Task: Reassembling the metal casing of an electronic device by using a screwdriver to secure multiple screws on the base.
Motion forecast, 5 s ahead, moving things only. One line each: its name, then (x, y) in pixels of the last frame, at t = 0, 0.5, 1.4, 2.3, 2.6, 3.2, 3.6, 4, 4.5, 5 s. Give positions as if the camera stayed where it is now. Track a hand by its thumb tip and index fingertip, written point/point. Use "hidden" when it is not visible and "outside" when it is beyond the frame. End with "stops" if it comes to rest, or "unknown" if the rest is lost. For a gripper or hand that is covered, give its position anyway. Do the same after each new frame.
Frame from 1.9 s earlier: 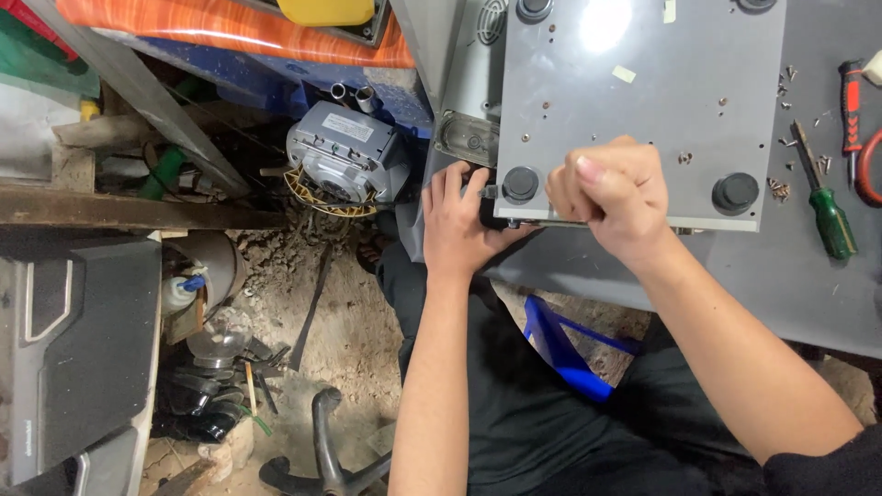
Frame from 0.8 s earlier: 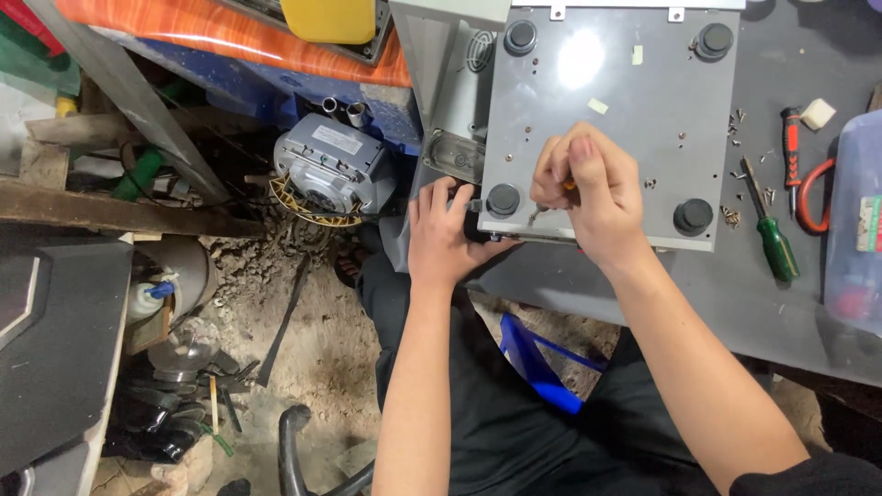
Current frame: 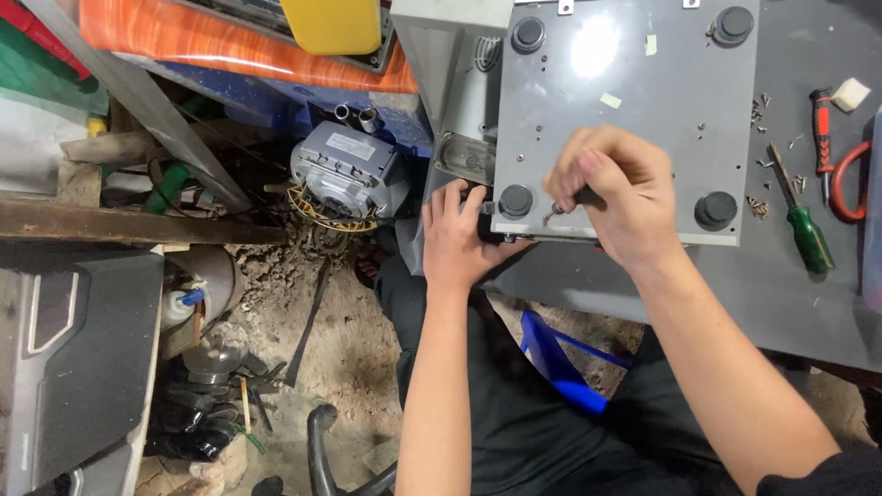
orange and black screwdriver: (573, 198) (564, 204) (564, 208) (586, 204) (565, 222) (564, 200) (557, 201) (577, 197) (565, 204) (562, 204)
right hand: (582, 147)/(576, 185) (572, 135)/(573, 198) (579, 169)/(551, 216) (588, 159)/(579, 225) (531, 216)/(535, 241) (540, 154)/(561, 212) (547, 143)/(533, 210) (546, 152)/(575, 210) (586, 125)/(568, 194) (555, 159)/(550, 187)

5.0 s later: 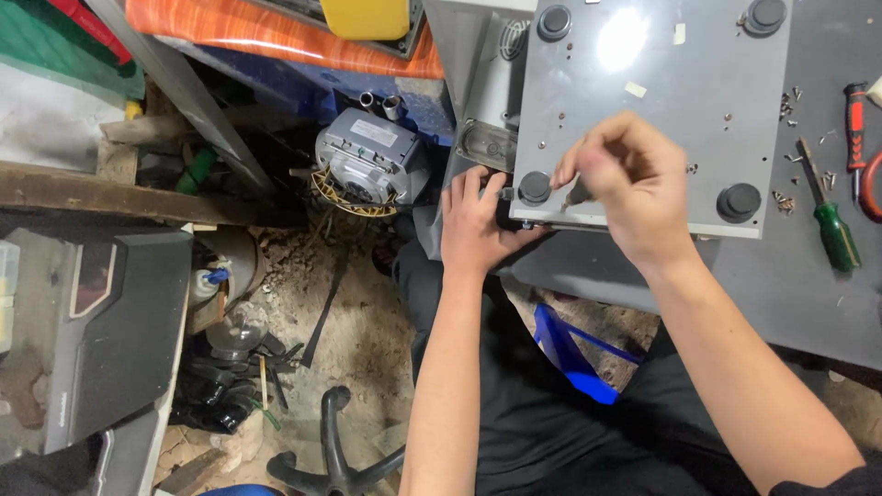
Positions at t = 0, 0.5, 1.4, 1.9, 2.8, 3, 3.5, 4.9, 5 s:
orange and black screwdriver: (583, 189) (603, 192) (599, 188) (592, 194) (577, 197) (596, 183) (593, 196) (592, 182) (593, 179)
right hand: (578, 143)/(572, 172) (597, 162)/(599, 212) (594, 191)/(592, 197) (609, 208)/(605, 188) (596, 213)/(603, 202) (597, 215)/(592, 165) (592, 213)/(581, 195) (571, 197)/(589, 175) (571, 183)/(587, 172)

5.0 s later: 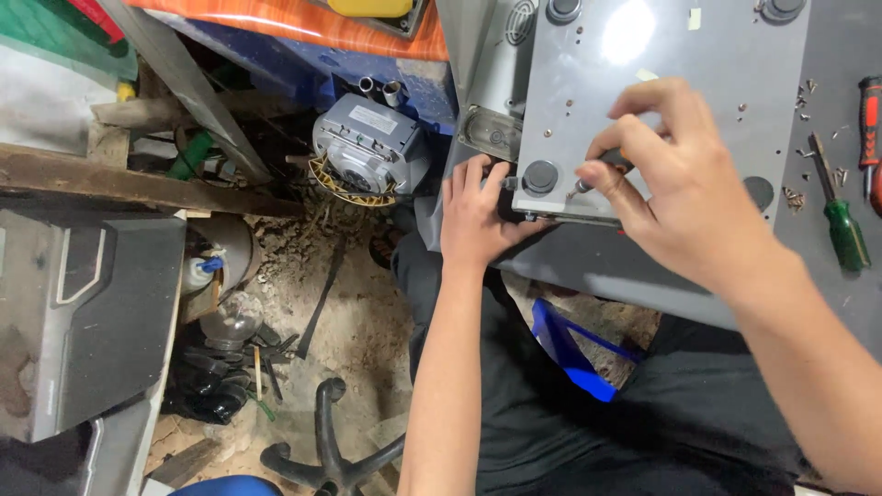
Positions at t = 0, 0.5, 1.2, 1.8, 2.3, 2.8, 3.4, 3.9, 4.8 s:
right hand: (583, 170)/(600, 159) (638, 129)/(621, 189) (597, 144)/(597, 154) (589, 138)/(603, 181) (639, 118)/(606, 165) (599, 136)/(579, 162) (601, 132)/(579, 177) (626, 125)/(588, 160) (586, 161)/(607, 202)

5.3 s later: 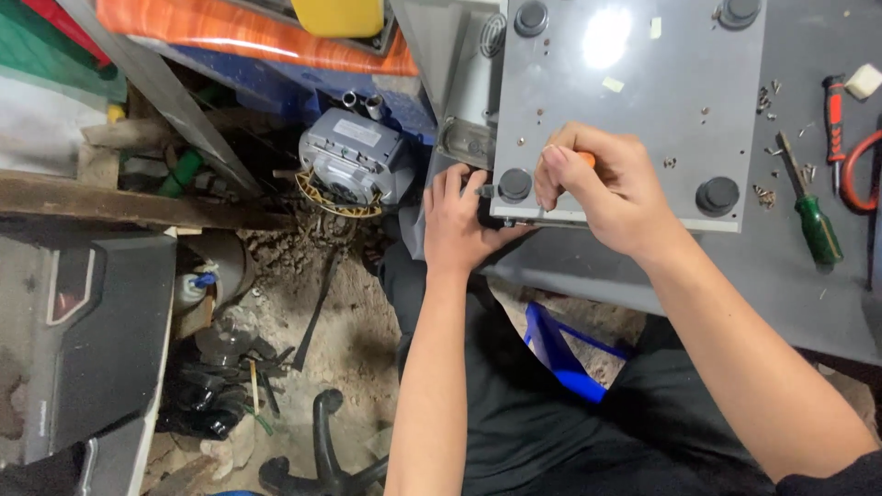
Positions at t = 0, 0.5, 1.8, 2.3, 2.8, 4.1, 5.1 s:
orange and black screwdriver: (573, 168) (596, 203) (576, 185) (580, 183) (576, 165) hidden (573, 188)
right hand: (551, 148)/(554, 192) (559, 175)/(589, 202) (560, 139)/(580, 183) (575, 133)/(575, 177) (568, 120)/(562, 153) (552, 148)/(565, 199) (555, 151)/(555, 152)

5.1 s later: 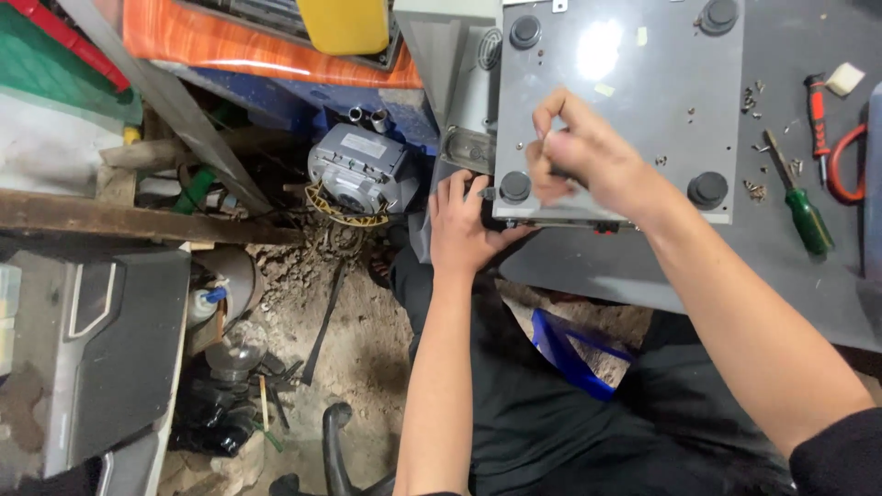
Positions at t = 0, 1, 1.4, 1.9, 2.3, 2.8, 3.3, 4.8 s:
right hand: (546, 148)/(546, 149) (550, 161)/(540, 176) (539, 143)/(561, 200) (579, 132)/(575, 199) (523, 164)/(535, 204) (557, 121)/(572, 194) (529, 184)/(539, 202) (543, 132)/(531, 163)

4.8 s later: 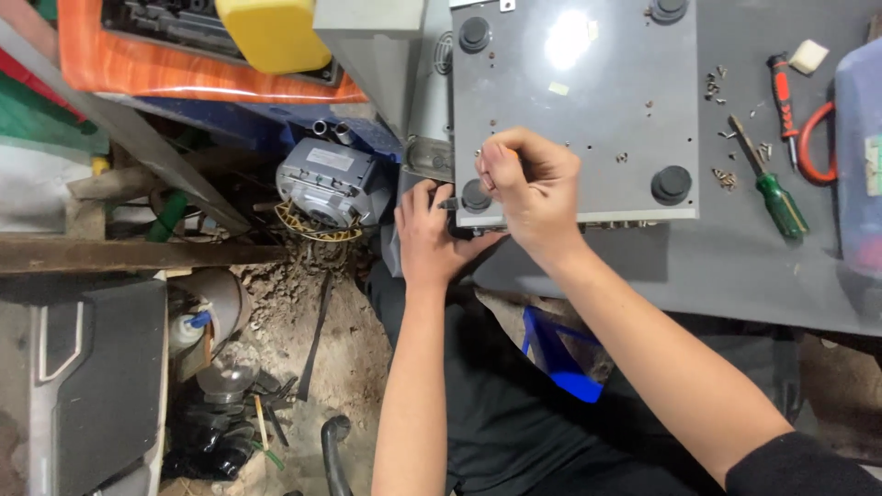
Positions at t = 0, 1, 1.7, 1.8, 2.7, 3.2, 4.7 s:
orange and black screwdriver: hidden (507, 181) (537, 201) (544, 200) (532, 178) (499, 193) (512, 164)
right hand: (491, 144)/(484, 177) (490, 199)/(527, 183) (530, 223)/(528, 209) (533, 223)/(530, 208) (514, 206)/(543, 190) (489, 216)/(517, 195) (486, 137)/(486, 178)

